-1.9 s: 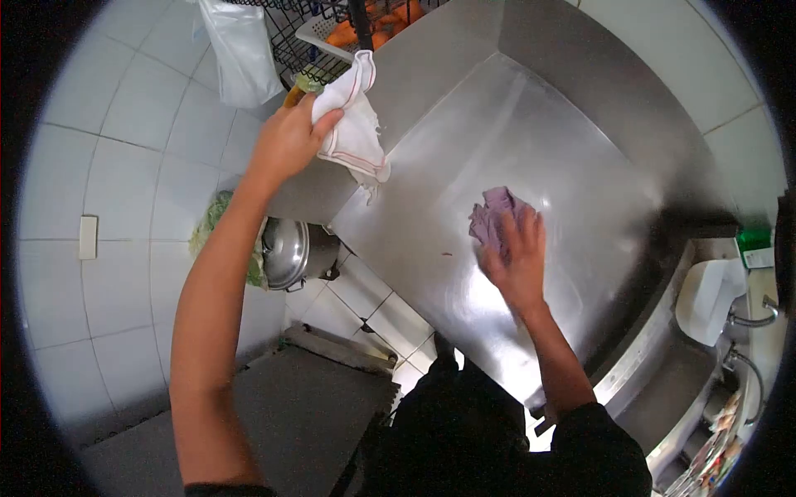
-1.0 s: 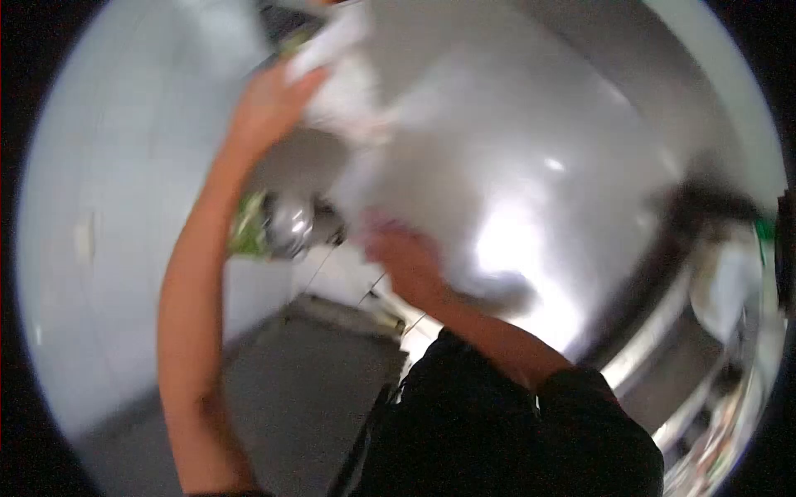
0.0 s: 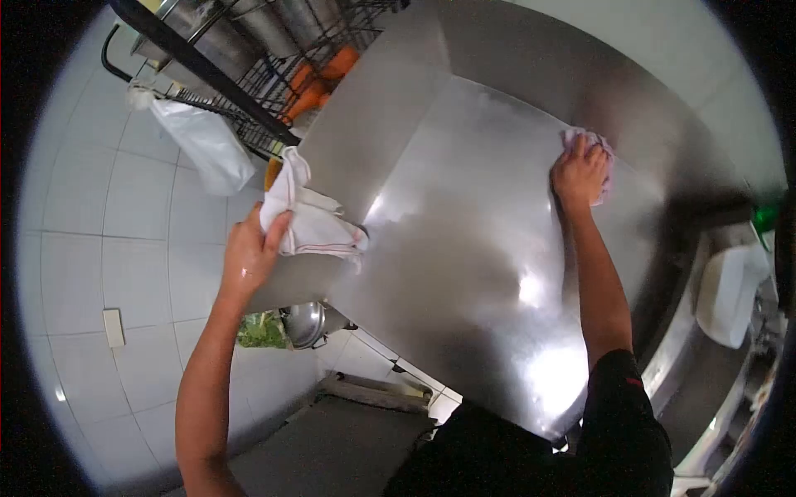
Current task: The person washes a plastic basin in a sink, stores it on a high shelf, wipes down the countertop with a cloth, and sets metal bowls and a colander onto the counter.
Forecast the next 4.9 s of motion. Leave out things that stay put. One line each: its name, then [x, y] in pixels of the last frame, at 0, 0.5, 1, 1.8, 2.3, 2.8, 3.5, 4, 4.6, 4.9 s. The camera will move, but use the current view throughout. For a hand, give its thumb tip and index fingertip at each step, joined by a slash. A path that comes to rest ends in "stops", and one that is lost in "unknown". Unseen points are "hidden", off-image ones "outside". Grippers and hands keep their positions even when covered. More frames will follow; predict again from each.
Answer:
purple cleaning cloth: [590, 159] [460, 107] [385, 96] [704, 229] [639, 409] [634, 421] [653, 488] [684, 496] hidden [703, 477]
left hand: [286, 215]/[272, 212] [285, 216]/[269, 212] [286, 217]/[268, 211] [285, 217]/[275, 208] [284, 212]/[270, 202] [296, 243]/[246, 209] [618, 475]/[629, 464] [652, 471]/[659, 461] [674, 472]/[676, 466] [669, 471]/[672, 466]
right hand: [568, 153]/[582, 133] [446, 109]/[439, 86] [383, 105]/[396, 72] [690, 218]/[698, 200] [615, 416]/[635, 402] [620, 435]/[638, 424] [641, 494]/[654, 491] outside unknown

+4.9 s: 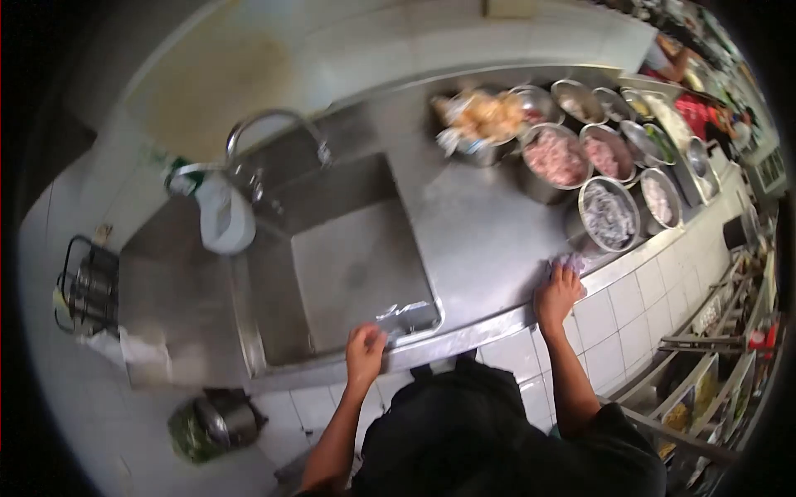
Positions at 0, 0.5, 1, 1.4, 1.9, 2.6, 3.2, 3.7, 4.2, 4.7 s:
purple cleaning cloth: [566, 267] [394, 250] [516, 211] [380, 197] [389, 215] [304, 226] [300, 254] [298, 258] [315, 233] [315, 243]
left hand: [383, 337]/[376, 330] [363, 329]/[359, 321] [335, 166]/[317, 167] [329, 147]/[323, 156] [315, 166]/[334, 180] [297, 232]/[312, 223] [303, 232]/[319, 229] [286, 237]/[302, 231] [319, 229]/[317, 220] [307, 229]/[298, 223]
right hand: [552, 284]/[559, 263] [421, 249]/[408, 234] [494, 211]/[505, 197] [390, 203]/[378, 191] [394, 220]/[390, 201] [284, 246]/[287, 237] [281, 270]/[286, 252] [301, 230]/[308, 228] [601, 137]/[599, 137] [658, 154]/[655, 159]

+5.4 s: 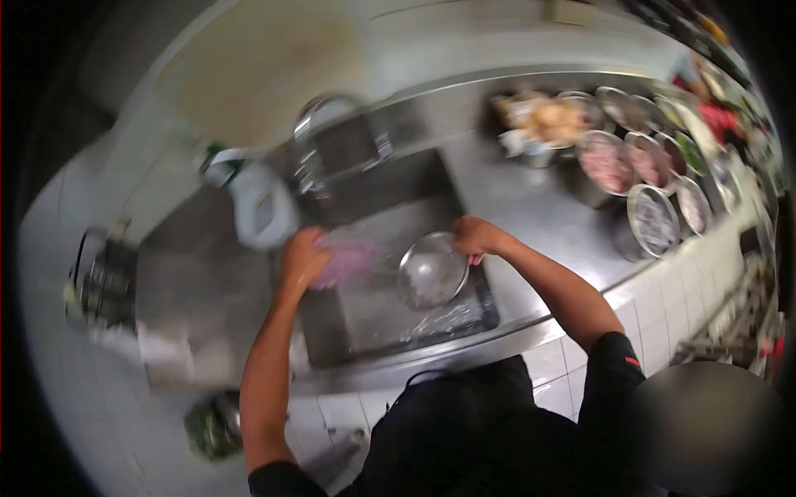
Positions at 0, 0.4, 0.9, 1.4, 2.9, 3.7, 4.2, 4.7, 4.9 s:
purple cleaning cloth: [345, 260] [294, 292] [345, 248] [354, 246] [404, 255] [393, 243] [354, 254] [362, 261] [374, 249]
small steel bowl: [433, 270] [395, 266] [388, 251] [388, 251] [388, 251] [398, 247] [373, 249] [367, 248] [384, 246]
left hand: [327, 249]/[323, 237] [290, 280]/[282, 272] [324, 232]/[341, 232] [358, 222]/[375, 219] [374, 247]/[380, 239] [377, 245]/[376, 246] [340, 262]/[337, 261] [334, 262]/[330, 265] [351, 266]/[347, 264]
right hand: [459, 244]/[462, 249] [402, 274]/[405, 273] [341, 226]/[344, 231] [350, 225]/[355, 219] [407, 234]/[397, 240] [394, 238]/[391, 235] [359, 269]/[350, 264] [372, 271]/[365, 269] [375, 242]/[368, 235]

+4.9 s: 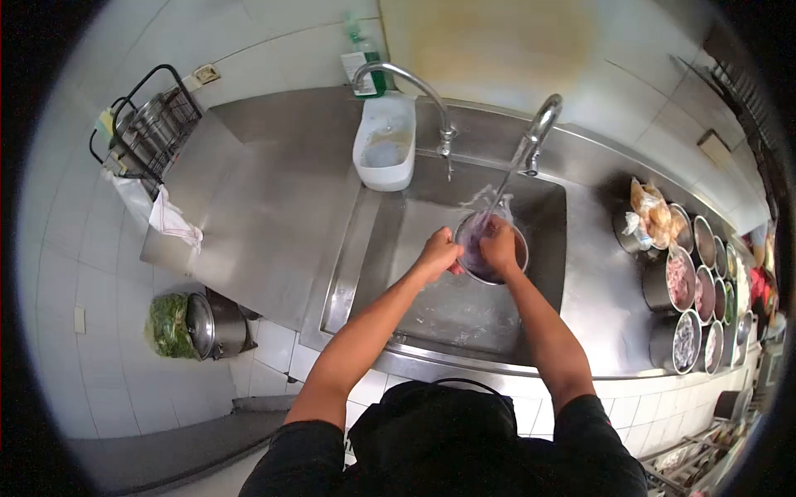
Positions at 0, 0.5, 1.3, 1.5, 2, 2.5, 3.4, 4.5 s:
purple cleaning cloth: [479, 245] [466, 230] [474, 260] [515, 244] [476, 254] [511, 306] hidden hidden
small steel bowl: [491, 247] [485, 273] [487, 240] [503, 245] [489, 231] [581, 242] [621, 280] [621, 280]
left hand: [461, 250]/[456, 246] [459, 257]/[456, 249] [479, 223]/[477, 219] [505, 229]/[504, 222] [491, 216]/[495, 209] [582, 241]/[584, 239] [450, 214]/[467, 214] [488, 232]/[484, 218]
right hand: [485, 239]/[481, 229] [473, 240]/[469, 218] [470, 267]/[465, 259] [489, 241]/[487, 239] [469, 265]/[465, 258] [502, 305]/[505, 305] [459, 215]/[460, 209] [497, 196]/[498, 193]

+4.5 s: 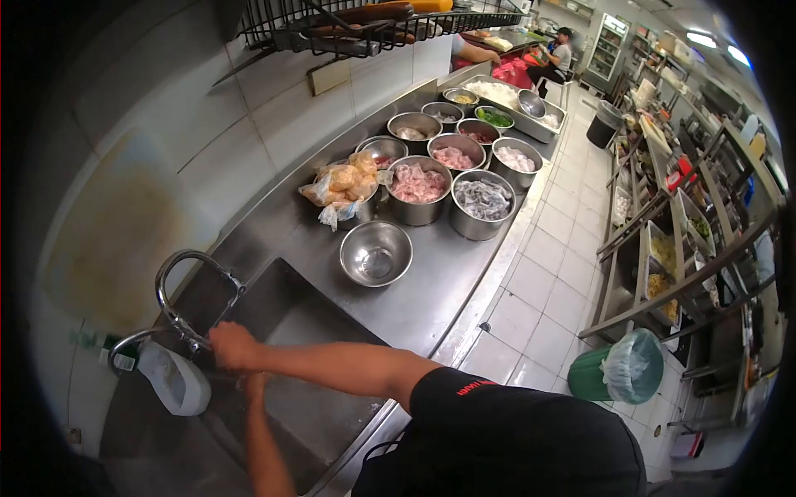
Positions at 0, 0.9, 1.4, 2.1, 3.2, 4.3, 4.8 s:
purple cleaning cloth: hidden [256, 375] [256, 381] [257, 379] [308, 432] [316, 471] [309, 423]
left hand: [267, 358]/[257, 352] [260, 380]/[252, 371] [230, 386]/[243, 376] [229, 378]/[244, 367] [320, 428]/[313, 415] [263, 401]/[269, 407] [290, 435]/[253, 432]
right hand: [222, 352]/[222, 349] [245, 329]/[261, 332] [249, 356]/[249, 364] [253, 374]/[259, 355] [296, 408]/[294, 409] [308, 480]/[306, 490] [270, 407]/[259, 399]

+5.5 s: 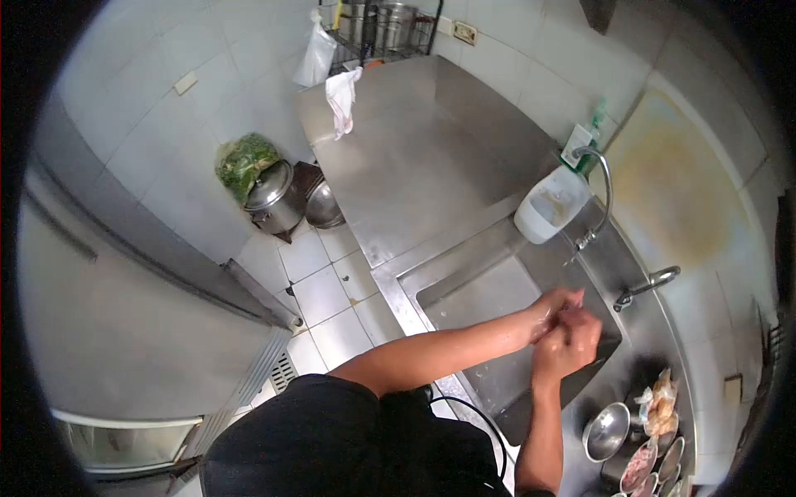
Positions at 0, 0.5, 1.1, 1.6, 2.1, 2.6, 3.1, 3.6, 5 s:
purple cleaning cloth: [568, 313] [543, 315] [383, 174] [379, 150] [380, 119] [358, 110] [339, 98] stops
left hand: [578, 291]/[566, 309] [523, 290]/[530, 300] [300, 182]/[316, 155] [281, 147]/[283, 144] [325, 108]/[330, 105] [282, 73]/[286, 74] [259, 147]/[261, 150] [267, 217]/[267, 222] [243, 199]/[242, 201]
right hand: [566, 323]/[565, 316] [539, 324]/[565, 305] [346, 121]/[346, 129] [391, 92]/[390, 92] [314, 74]/[323, 69] [304, 66]/[313, 64] [251, 97]/[251, 102] [344, 145]/[338, 150] [329, 208]/[337, 225]

